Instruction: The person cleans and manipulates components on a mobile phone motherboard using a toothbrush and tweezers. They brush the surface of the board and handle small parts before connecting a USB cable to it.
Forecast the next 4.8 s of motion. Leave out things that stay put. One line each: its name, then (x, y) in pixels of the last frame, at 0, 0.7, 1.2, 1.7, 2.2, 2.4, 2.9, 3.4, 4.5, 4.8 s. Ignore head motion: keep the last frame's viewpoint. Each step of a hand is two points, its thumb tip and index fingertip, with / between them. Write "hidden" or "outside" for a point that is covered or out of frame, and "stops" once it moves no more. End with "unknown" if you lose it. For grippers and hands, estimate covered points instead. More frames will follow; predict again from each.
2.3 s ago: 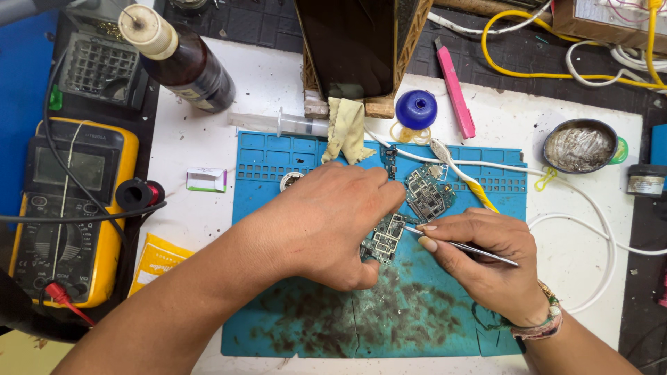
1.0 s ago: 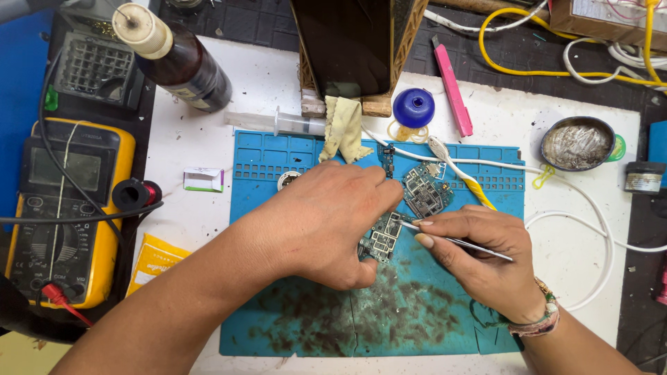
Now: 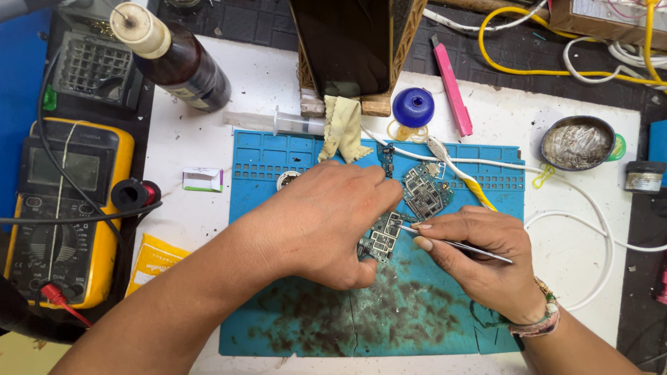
metal tweezers: (455, 243) (457, 244) (467, 242) (497, 233) (404, 252) (343, 199) (473, 205) (465, 220) (465, 238) (466, 237)
white folding magnifier loupe: (288, 180) (288, 180) (288, 180) (288, 180) (288, 180) (288, 180) (411, 181) (385, 213) (364, 241) (364, 242)
pale yellow cloth: (343, 128) (343, 128) (343, 128) (343, 128) (343, 128) (343, 128) (352, 127) (359, 135) stops
left hand: (367, 267)/(379, 208) (369, 268)/(381, 207) (371, 266)/(380, 207) (370, 160)/(377, 151) (264, 100)/(305, 121) (246, 102)/(297, 120) (367, 236)/(394, 183) (390, 247)/(409, 210) (380, 256)/(394, 228) (381, 256)/(397, 231)
right hand: (425, 245)/(422, 230) (426, 244)/(424, 230) (438, 240)/(439, 225) (485, 226)/(474, 201) (382, 273)/(383, 242) (314, 259)/(323, 211) (417, 223)/(435, 184) (427, 227)/(434, 197) (428, 231)/(440, 216) (429, 230)/(439, 217)

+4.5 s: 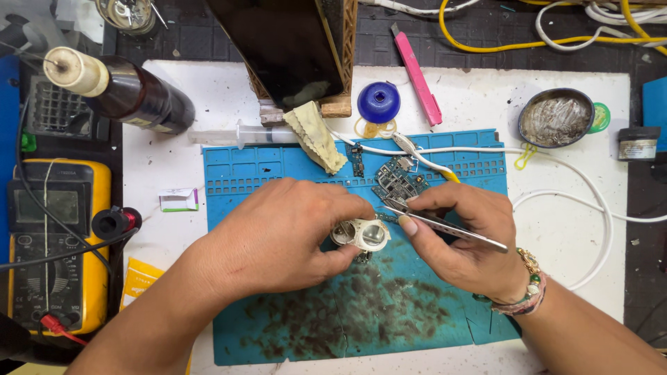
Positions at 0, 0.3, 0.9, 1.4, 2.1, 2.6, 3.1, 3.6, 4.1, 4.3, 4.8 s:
metal tweezers: (445, 226) (446, 225) (440, 227) (435, 225) (434, 226) stops
right hand: (407, 222)/(417, 205) (408, 221)/(416, 206) (409, 227)/(409, 217) (404, 228)/(404, 218) stops

